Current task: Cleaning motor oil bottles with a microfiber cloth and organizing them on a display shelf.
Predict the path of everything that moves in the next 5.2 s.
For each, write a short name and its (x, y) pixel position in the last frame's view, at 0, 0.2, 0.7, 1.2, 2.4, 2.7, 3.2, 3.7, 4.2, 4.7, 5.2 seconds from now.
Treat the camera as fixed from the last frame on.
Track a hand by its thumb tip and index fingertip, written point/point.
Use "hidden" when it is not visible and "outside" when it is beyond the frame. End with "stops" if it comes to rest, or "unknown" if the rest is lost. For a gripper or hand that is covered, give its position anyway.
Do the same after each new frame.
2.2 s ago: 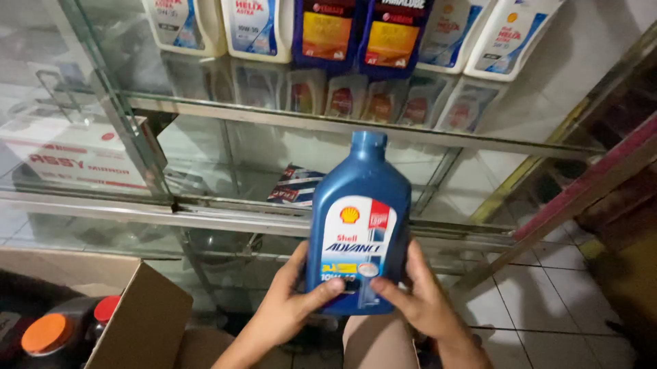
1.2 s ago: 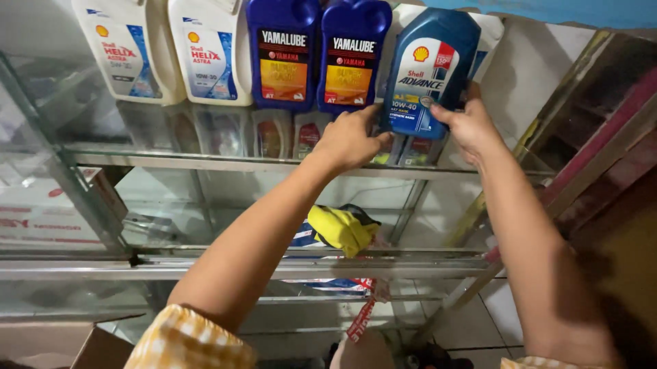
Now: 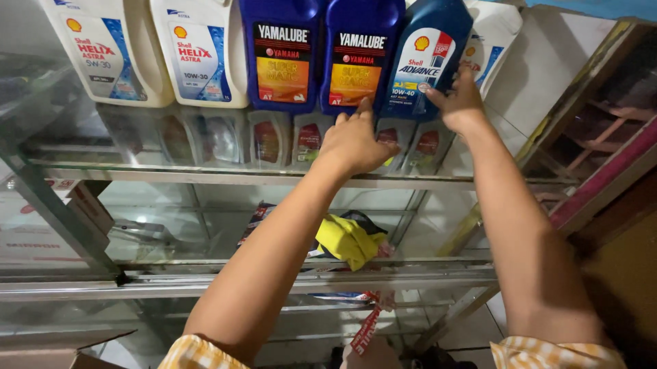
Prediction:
blue Shell Advance oil bottle: (424, 59) (424, 59) (423, 61) (381, 112) stops
blue Shell Helix HX7 oil bottle: hidden hidden hidden hidden outside outside outside outside outside (276, 294) (295, 250)
yellow microfiber cloth: (351, 239) (351, 239) (351, 239) (351, 239) (351, 239) (351, 239) (351, 239) (351, 239) (351, 239) (355, 234) (348, 225)
left hand: (393, 145)/(359, 98) (393, 146)/(358, 97) (391, 146)/(358, 96) (373, 137)/(368, 101) outside outside outside outside outside (283, 354)/(262, 307) (302, 286)/(270, 242)
right hand: (426, 92)/(449, 68) (427, 91)/(453, 67) (431, 98)/(449, 71) (482, 62)/(471, 66) outside outside outside outside outside (359, 262)/(350, 227) (341, 237)/(367, 200)

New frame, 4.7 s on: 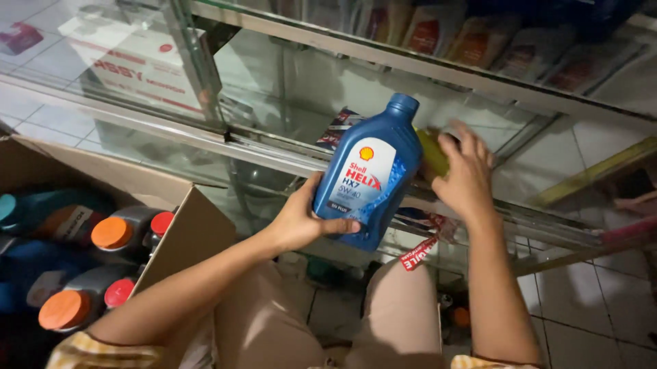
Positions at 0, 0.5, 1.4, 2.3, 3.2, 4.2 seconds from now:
blue Shell Helix HX7 oil bottle: (368, 176) (390, 142) (384, 147) (394, 134) (393, 141) (389, 137)
yellow microfiber cloth: (433, 154) (444, 135) (423, 130) (433, 126) (435, 141) (422, 136)
left hand: (364, 230)/(344, 189) (387, 180)/(360, 131) (372, 173)/(362, 133) (375, 140)/(337, 113) (375, 171)/(361, 128) (375, 165)/(357, 132)
right hand: (438, 178)/(439, 140) (447, 139)/(493, 103) (422, 114)/(428, 101) (437, 96)/(446, 96) (440, 117)/(444, 113) (424, 117)/(433, 113)

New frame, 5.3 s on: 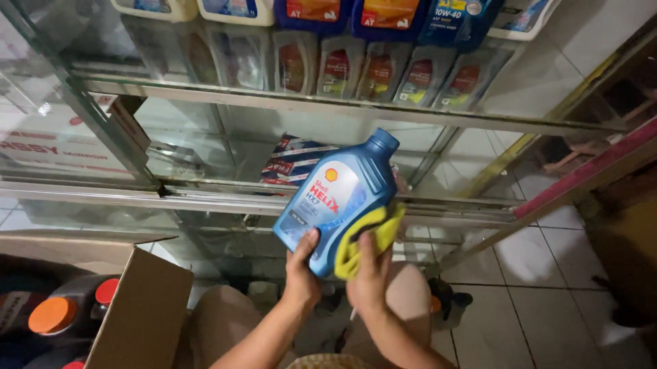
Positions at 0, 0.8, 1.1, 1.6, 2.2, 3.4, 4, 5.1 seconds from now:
blue Shell Helix HX7 oil bottle: (335, 203) (362, 199) (357, 179) (356, 182) (356, 181) (352, 177) (354, 190) (353, 194)
yellow microfiber cloth: (368, 240) (411, 179) (396, 155) (385, 209) (346, 234) (424, 218) (372, 204) (357, 153)
left hand: (313, 237)/(318, 227) (347, 180)/(338, 164) (360, 155)/(348, 159) (361, 156)/(344, 166) (359, 157)/(344, 142) (345, 158)/(330, 143) (346, 169)/(341, 147) (339, 178)/(337, 151)
right hand: (368, 239)/(371, 221) (377, 173)/(405, 150) (367, 146)/(407, 129) (371, 221)/(396, 193) (338, 243)/(326, 232) (419, 226)/(444, 207) (354, 213)/(354, 187) (337, 171)/(332, 146)

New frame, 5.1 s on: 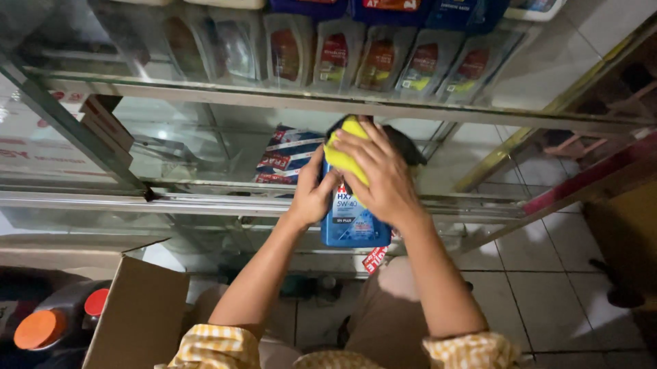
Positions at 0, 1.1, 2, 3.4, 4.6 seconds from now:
blue Shell Helix HX7 oil bottle: (355, 190) (352, 187) (355, 177) (352, 188) (363, 230)
yellow microfiber cloth: (359, 149) (376, 206) (352, 241) (360, 162) (413, 264)
left hand: (341, 174)/(337, 145) (338, 165)/(335, 144) (340, 154)/(340, 147) (337, 166)/(331, 144) (341, 227)/(314, 196)
right hand: (339, 167)/(332, 142) (361, 213)/(387, 189) (337, 245)/(330, 240) (340, 168)/(354, 138) (398, 274)/(404, 219)

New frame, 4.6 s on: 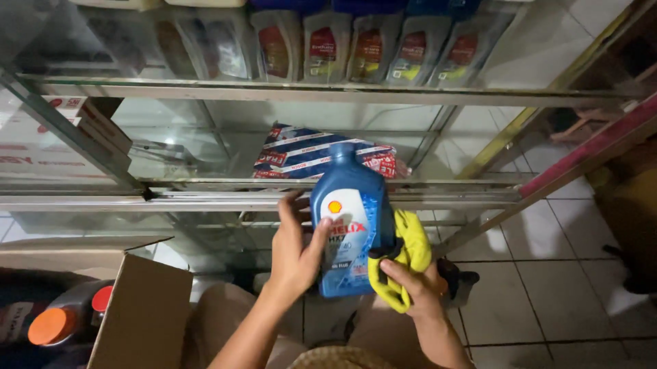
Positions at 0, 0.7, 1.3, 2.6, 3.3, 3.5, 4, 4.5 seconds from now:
blue Shell Helix HX7 oil bottle: (350, 225) (350, 211) (338, 205) (320, 209) (350, 230) (356, 228) (336, 184) (321, 184)
yellow microfiber cloth: (400, 258) (354, 279) (331, 252) (364, 194) (405, 172) (437, 185) (366, 174) (348, 155)
left hand: (327, 223)/(301, 192) (296, 252)/(340, 252) (294, 240)/(323, 236) (278, 241)/(303, 232) (343, 289)/(318, 235) (354, 291)/(302, 218) (351, 233)/(285, 165) (347, 233)/(285, 173)
right hand: (385, 269)/(391, 213) (349, 284)/(365, 239) (337, 247)/(338, 215) (362, 187)/(363, 191) (387, 166)/(401, 152) (425, 170)/(449, 154) (362, 166)/(363, 146) (322, 156)/(336, 140)

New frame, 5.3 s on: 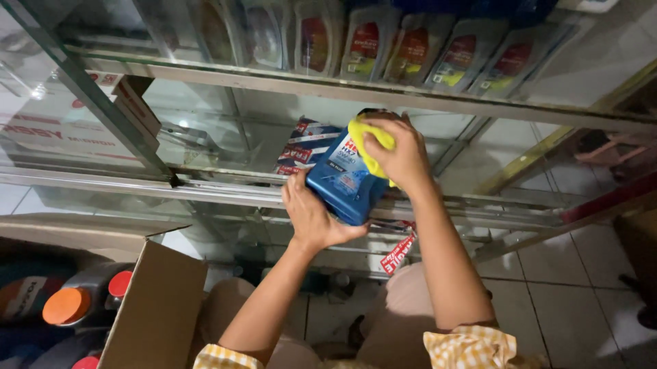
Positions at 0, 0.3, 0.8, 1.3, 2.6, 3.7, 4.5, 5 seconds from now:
blue Shell Helix HX7 oil bottle: (351, 172) (353, 164) (353, 172) (359, 173) (367, 211) (366, 202) (376, 194) (398, 193)
yellow microfiber cloth: (374, 141) (343, 164) (390, 135) (342, 167) (488, 188) (410, 168) (358, 218) (392, 190)
left hand: (375, 225)/(312, 168) (359, 215)/(307, 168) (365, 236)/(307, 170) (357, 239)/(304, 190) (359, 248)/(322, 212) (383, 231)/(349, 210) (316, 195)/(325, 193) (362, 262)/(327, 160)
right hand: (358, 140)/(364, 129) (321, 173)/(320, 153) (375, 133)/(386, 115) (315, 184)/(326, 156) (512, 174)/(513, 165) (393, 170)/(414, 153) (351, 224)/(367, 203) (383, 184)/(398, 178)

